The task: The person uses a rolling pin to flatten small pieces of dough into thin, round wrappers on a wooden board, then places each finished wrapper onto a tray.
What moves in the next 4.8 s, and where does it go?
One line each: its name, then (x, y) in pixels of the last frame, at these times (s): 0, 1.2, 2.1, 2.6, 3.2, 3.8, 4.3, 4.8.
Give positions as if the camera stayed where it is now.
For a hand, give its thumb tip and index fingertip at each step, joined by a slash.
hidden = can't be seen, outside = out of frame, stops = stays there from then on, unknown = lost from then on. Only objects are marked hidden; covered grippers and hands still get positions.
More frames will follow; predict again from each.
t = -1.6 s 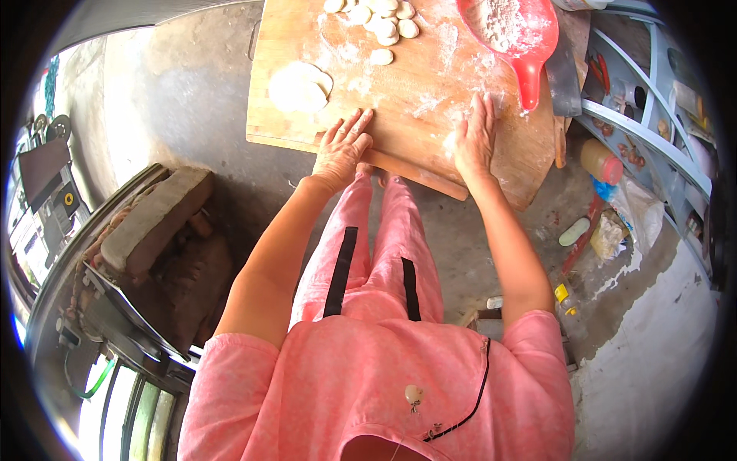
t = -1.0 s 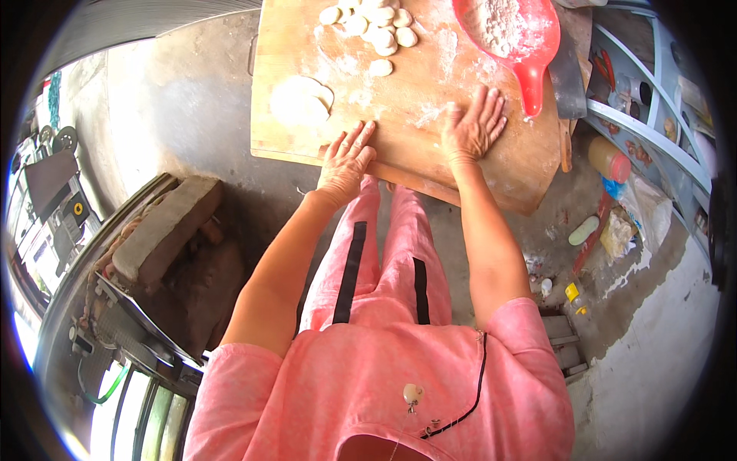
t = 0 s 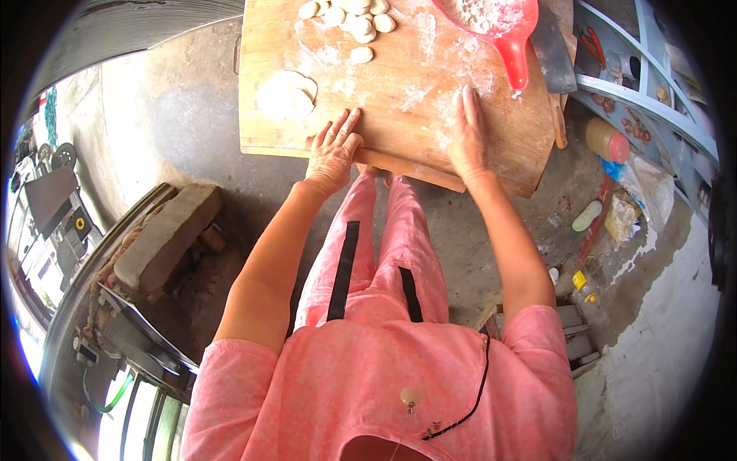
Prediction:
wooden rolling pin: (389, 163) (423, 137) (422, 144) (424, 132) (426, 128) (423, 158) (417, 163) (420, 149)
small round dough piece: (444, 136) (438, 131) (438, 131) (438, 131) (438, 131) (436, 134) (419, 139) (419, 139)
left hand: (350, 155)/(358, 146) (402, 156)/(399, 115) (402, 163)/(397, 123) (408, 135)/(393, 93) (412, 121)/(396, 79) (413, 155)/(432, 136) (394, 132)/(388, 113) (385, 171)/(368, 138)
right hand: (448, 118)/(458, 90) (467, 133)/(493, 109) (465, 141)/(491, 115) (468, 116)/(498, 92) (471, 99)/(501, 77) (452, 166)/(458, 149) (448, 176)/(455, 164) (445, 147)/(454, 110)

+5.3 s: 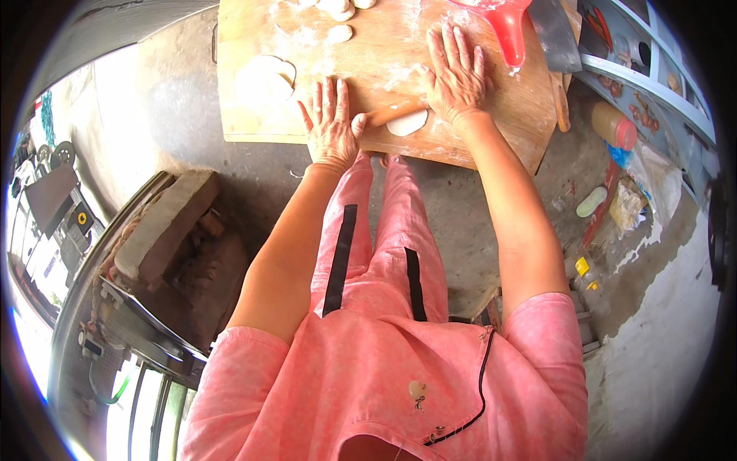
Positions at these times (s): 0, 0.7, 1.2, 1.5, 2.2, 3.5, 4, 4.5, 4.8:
wooden rolling pin: (403, 108) (400, 104) (411, 138) (403, 135) (374, 142) stops
small round dough piece: (407, 120) (402, 105) (411, 137) (408, 135) (273, 62) stops
left hand: (365, 114)/(340, 81) (362, 106)/(339, 72) (373, 153)/(375, 118) (366, 139)/(376, 122) (335, 134)/(342, 126) stops
right hand: (423, 68)/(433, 32) (416, 51)/(433, 16) (425, 147)/(416, 114) (419, 127)/(415, 120) (338, 41)/(337, 33) (415, 77)/(444, 47) (415, 55)/(444, 29) outside outside

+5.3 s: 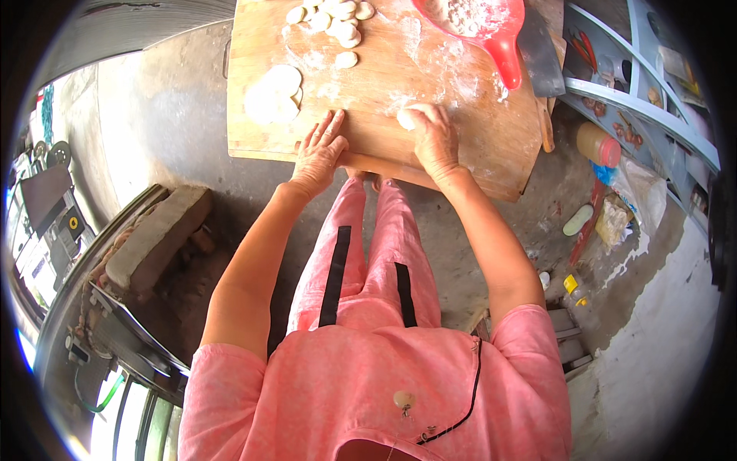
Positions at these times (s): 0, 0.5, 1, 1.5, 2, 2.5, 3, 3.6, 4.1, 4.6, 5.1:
wooden rolling pin: (382, 167) (397, 140) (401, 136) (402, 128) (404, 131) (402, 148) (405, 148) (398, 146) (406, 127) (399, 144) (396, 148)
small round dough piece: (408, 119) (406, 129) (406, 129) (406, 129) (406, 129) (405, 145) (405, 135) (404, 139) (404, 139) (404, 139) (400, 147)
left hand: (338, 156)/(341, 149) (360, 138)/(361, 131) (378, 140)/(366, 103) (379, 121)/(365, 84) (383, 127)/(370, 88) (382, 160)/(369, 123) (400, 137)/(401, 127) (360, 137)/(360, 111) (378, 112)/(372, 76) (369, 147)/(358, 107) (364, 159)/(355, 118)
right hand: (417, 124)/(404, 112) (437, 129)/(453, 99) (437, 120)/(459, 93) (438, 99)/(464, 72) (442, 99)/(467, 72) (432, 139)/(449, 105) (434, 154)/(437, 138) (426, 164)/(438, 147) (442, 120)/(471, 96) (428, 145)/(458, 119) (427, 148)/(454, 118)

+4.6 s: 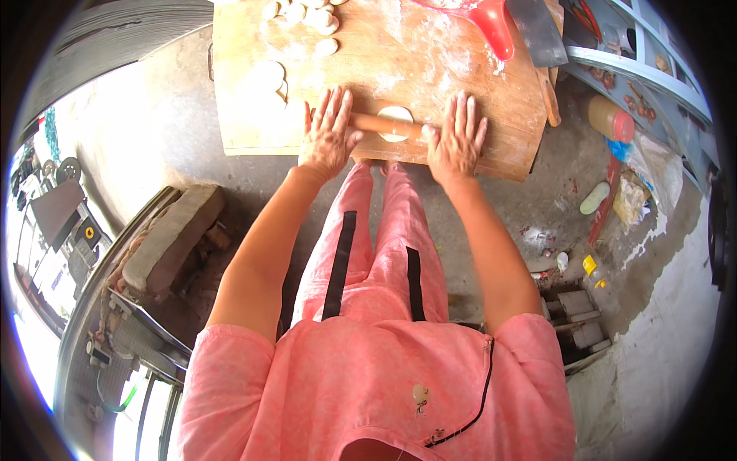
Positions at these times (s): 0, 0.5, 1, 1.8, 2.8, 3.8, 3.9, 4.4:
wooden rolling pin: (394, 127) (392, 131) (395, 124) (402, 141) (399, 120) (396, 141) (386, 141) (381, 141)
small round dough piece: (395, 123) (394, 130) (394, 120) (399, 121) (392, 120) (391, 117) (392, 101) (269, 95)
left hand: (363, 133)/(348, 93) (361, 145)/(346, 104) (366, 132)/(343, 89) (392, 119)/(401, 103) (356, 112)/(341, 77) (354, 144)/(356, 132) (342, 141)/(345, 131) (340, 141)/(344, 122)
right hand: (426, 126)/(455, 96) (424, 129)/(451, 96) (431, 102)/(453, 71) (427, 142)/(426, 129) (423, 108)/(445, 73) (405, 112)/(411, 109) (397, 105)/(407, 104) (316, 62)/(316, 45)

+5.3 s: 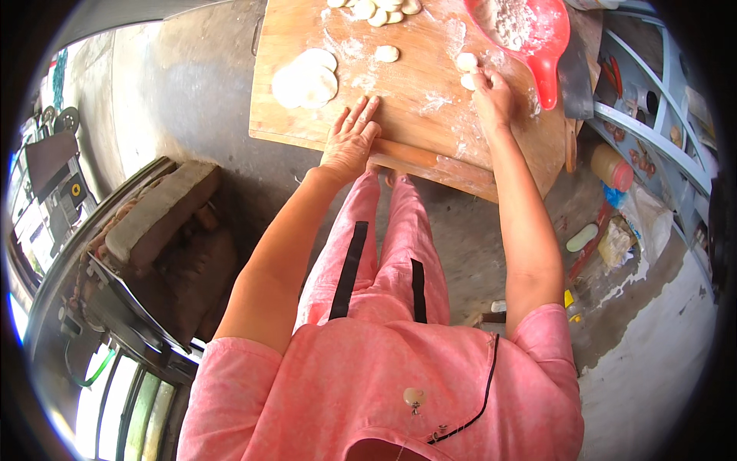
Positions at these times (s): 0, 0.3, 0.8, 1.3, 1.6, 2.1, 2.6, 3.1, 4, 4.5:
wooden rolling pin: (417, 157) (417, 157) (418, 158) (416, 160) (415, 156) (447, 136) (446, 139) (447, 138) (447, 147) (452, 120)
small round dough piece: (470, 81) (477, 93) (472, 137) (468, 135) (465, 135) (461, 133) (461, 133) (461, 133) (457, 147) (463, 121)
right hand: (469, 70)/(473, 72) (479, 93)/(480, 83) (479, 132)/(484, 113) (447, 100)/(479, 73) (449, 94)/(487, 74) (489, 132)/(514, 109) (488, 133)/(520, 117) (489, 130)/(521, 113) unknown

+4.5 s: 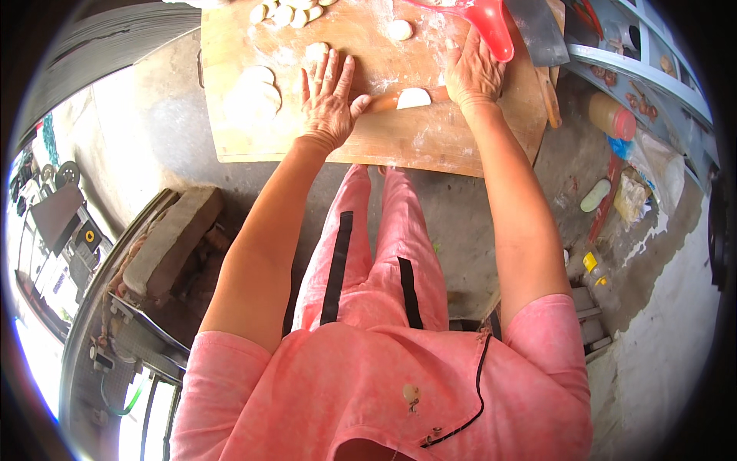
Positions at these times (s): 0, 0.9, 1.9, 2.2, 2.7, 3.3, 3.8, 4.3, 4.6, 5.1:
wooden rolling pin: (409, 99) (415, 135) (409, 106) (404, 137) (406, 104) (406, 129) (405, 139) (398, 141) (390, 165) (372, 145)
small round dough piece: (413, 98) (402, 116) (409, 121) (405, 138) (409, 104) (407, 127) (404, 134) (410, 124) (411, 113) (280, 94)
left hand: (371, 98)/(350, 58) (394, 105)/(392, 105) (380, 87)/(364, 46) (370, 148)/(358, 108) (375, 87)/(357, 48) (377, 130)/(361, 88) (375, 138)/(364, 96) (361, 138)/(372, 119) (355, 154)/(364, 142) (328, 144)/(336, 136)
right hand: (450, 44)/(480, 17) (440, 139)/(441, 121) (450, 84)/(479, 56) (435, 136)/(464, 105) (448, 65)/(483, 40) (441, 111)/(469, 80) (417, 147)/(415, 122) (420, 119)/(420, 120) (422, 103)/(416, 102) (363, 60)/(363, 30)

